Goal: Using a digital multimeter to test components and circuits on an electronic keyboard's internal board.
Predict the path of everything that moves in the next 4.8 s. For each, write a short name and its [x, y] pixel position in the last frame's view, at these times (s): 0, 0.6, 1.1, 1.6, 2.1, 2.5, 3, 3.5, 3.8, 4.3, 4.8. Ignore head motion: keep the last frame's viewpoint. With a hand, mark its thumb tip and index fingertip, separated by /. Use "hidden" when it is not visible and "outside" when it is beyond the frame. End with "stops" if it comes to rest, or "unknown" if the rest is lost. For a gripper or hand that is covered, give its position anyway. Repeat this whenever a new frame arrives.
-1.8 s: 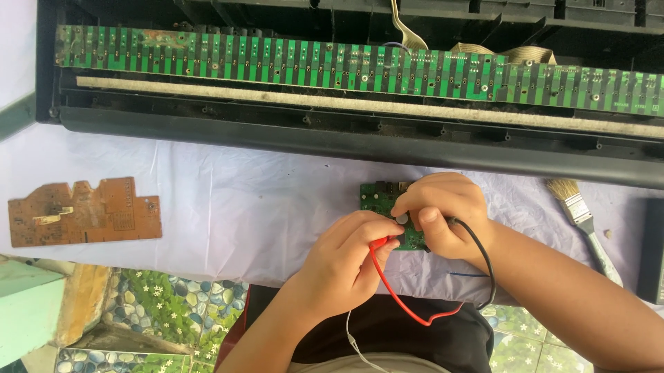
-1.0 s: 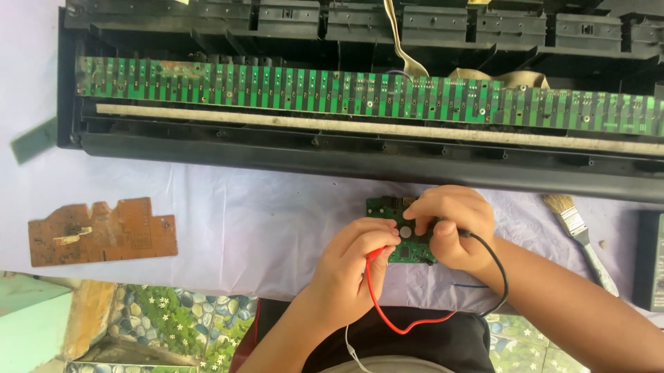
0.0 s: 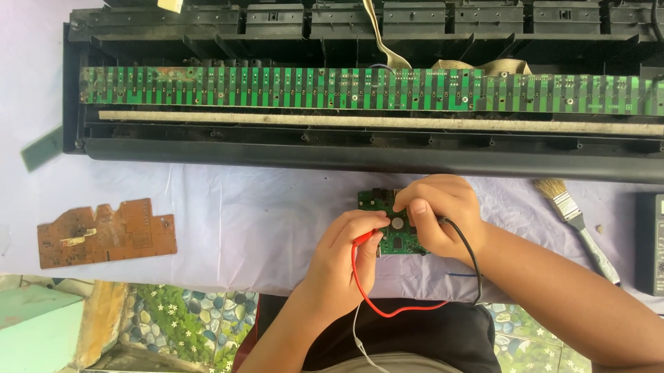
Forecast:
red multimeter probe: [364, 237] [358, 236] [387, 261] [386, 255] [386, 255] [393, 268] [388, 265] [392, 248] [390, 250] stops
black multimeter probe: [427, 218] [432, 216] [425, 219] [424, 224] [421, 219] [424, 218] [426, 219] [431, 200] stops
left hand: [379, 236]/[385, 221] [377, 238]/[380, 224] [400, 260]/[407, 244] [396, 256]/[404, 238] [397, 254]/[404, 237] [404, 266]/[416, 250] [401, 260]/[411, 246] [402, 247]/[411, 223] stops
right hand: [410, 200]/[401, 211] [413, 203]/[399, 216] [400, 217]/[403, 232] [398, 225]/[403, 231] [404, 217]/[401, 220] [407, 212]/[404, 215] [408, 210]/[406, 215] [413, 183]/[409, 196] [414, 181]/[409, 195] stops

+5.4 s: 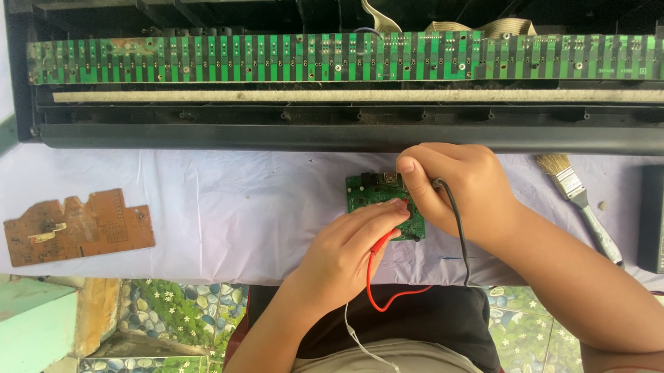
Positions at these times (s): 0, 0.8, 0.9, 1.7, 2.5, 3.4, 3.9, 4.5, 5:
red multimeter probe: [382, 240] [356, 225] [356, 226] [348, 219] [340, 244] [332, 236] [334, 223] [334, 223] [329, 221]
black multimeter probe: [426, 183] [417, 193] [417, 196] [419, 202] [409, 209] [416, 217] [391, 219] [399, 218] [397, 220]
left hand: [393, 237]/[402, 212] [375, 218]/[376, 198] [374, 218]/[376, 198] [362, 209]/[372, 194] [359, 238]/[366, 234] [348, 231]/[359, 229] [345, 232]/[346, 218] stops
right hand: [405, 161]/[406, 177] [392, 181]/[393, 181] [391, 186]/[391, 183] [393, 182]/[390, 194] [375, 204]/[385, 223] [380, 211]/[391, 228] [397, 228]/[382, 217] [387, 229]/[385, 224] [387, 230]/[390, 225]

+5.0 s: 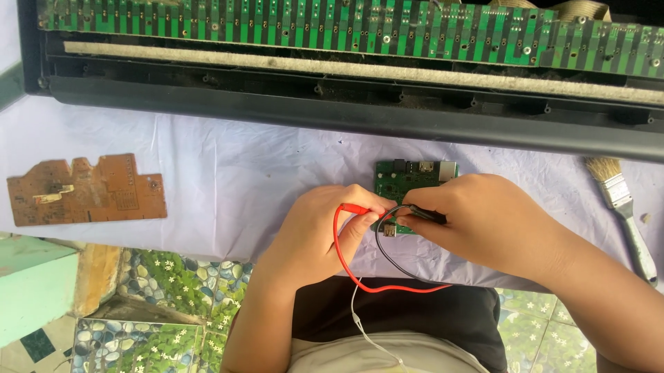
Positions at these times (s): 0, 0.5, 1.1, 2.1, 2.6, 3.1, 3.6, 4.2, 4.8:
red multimeter probe: [359, 209] [369, 212] [365, 210] [370, 224] [366, 216] [368, 232] [371, 234] [373, 218] [376, 209]
black multimeter probe: [425, 213] [480, 188] [450, 227] [436, 229] [450, 217] [449, 207] [450, 208] [450, 203] [459, 195]
left hand: [376, 222]/[378, 208] [382, 224]/[379, 209] [375, 211]/[385, 210] [382, 237]/[391, 220] [378, 228]/[386, 210] [388, 243]/[397, 221] [393, 242]/[399, 224] [390, 225]/[395, 207] [394, 219]/[396, 198]
right hand: [414, 223]/[416, 218] [465, 199]/[453, 213] [441, 240]/[426, 238] [424, 247]/[426, 236] [433, 229]/[432, 228] [438, 218]/[431, 210] [436, 221]/[431, 213] [442, 215]/[436, 206] [445, 205]/[445, 201]

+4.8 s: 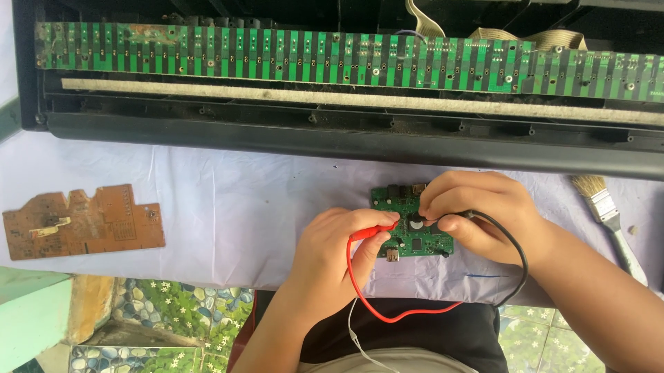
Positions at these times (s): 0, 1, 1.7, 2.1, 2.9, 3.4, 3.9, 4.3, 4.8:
red multimeter probe: [370, 231] [368, 228] [368, 227] [367, 228] [371, 234] [407, 267] [397, 252] stops
black multimeter probe: [449, 216] [443, 207] [440, 208] [439, 209] [458, 206] [446, 217] [449, 215] [456, 206] [453, 206]
left hand: [388, 241]/[389, 220] [387, 234]/[386, 222] [386, 235]/[388, 219] [386, 231]/[388, 219] [390, 243]/[392, 232] [428, 264]/[430, 254] [418, 253]/[422, 242] stops
right hand: [436, 226]/[436, 221] [425, 214]/[425, 209] [426, 214]/[426, 213] [427, 205]/[425, 212] [437, 203]/[436, 209] [429, 216]/[436, 223] [429, 219]/[435, 216] [431, 208]/[437, 206] [431, 207]/[439, 204]

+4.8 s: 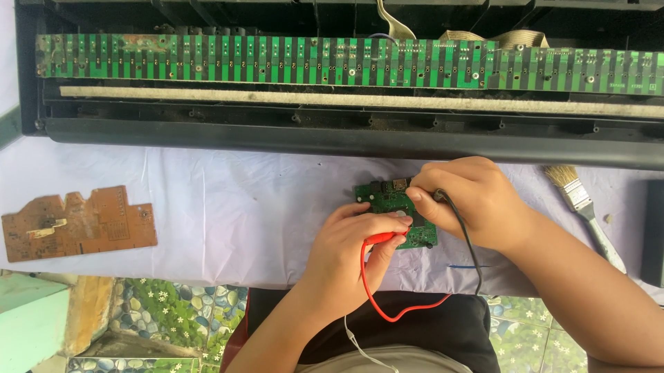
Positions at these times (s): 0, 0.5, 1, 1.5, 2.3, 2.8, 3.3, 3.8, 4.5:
red multimeter probe: [381, 238] [385, 256] [399, 263] [390, 255] [396, 269] [391, 261] [393, 269] [360, 231] [361, 235]
black multimeter probe: [434, 196] [435, 199] [432, 202] [433, 202] [433, 200] [436, 198] [432, 196] [443, 188] [420, 204]
left hand: [400, 240]/[402, 228] [408, 251]/[411, 237] [414, 257]/[423, 241] [409, 250]/[415, 237] [412, 259]/[423, 247] [410, 254]/[414, 247] [412, 261]/[422, 250] [385, 231]/[387, 221] [383, 233]/[385, 223]
right hand: [413, 198]/[420, 195] [410, 202]/[415, 193] [405, 204]/[415, 197] [409, 202]/[418, 196] [408, 202]/[419, 197] [409, 201]/[419, 196] [405, 201]/[416, 198] [415, 194]/[422, 196] [404, 212]/[406, 206]

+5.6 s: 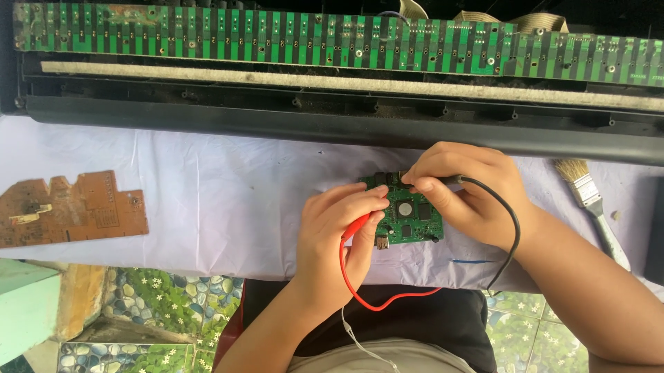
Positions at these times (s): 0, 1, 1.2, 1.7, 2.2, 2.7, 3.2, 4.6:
red multimeter probe: [357, 224] [378, 235] [386, 231] [377, 231] [375, 229] [375, 230] [374, 229] [432, 179]
black multimeter probe: [439, 183] [443, 182] [441, 188] [442, 189] [445, 189] [444, 189] [444, 188] [469, 184]
left hand: [381, 216]/[383, 202] [395, 227]/[404, 205] [400, 231]/[411, 206] [397, 225]/[406, 197] [394, 220]/[405, 196] [394, 220]/[404, 196] [393, 220]/[403, 196] [266, 286]/[249, 272]
right hand: [416, 184]/[417, 182] [417, 181]/[421, 179] [415, 187]/[422, 183] [416, 188]/[423, 185] [417, 189]/[423, 185] [414, 191]/[422, 184] [416, 191]/[424, 184] [445, 172]/[444, 158]

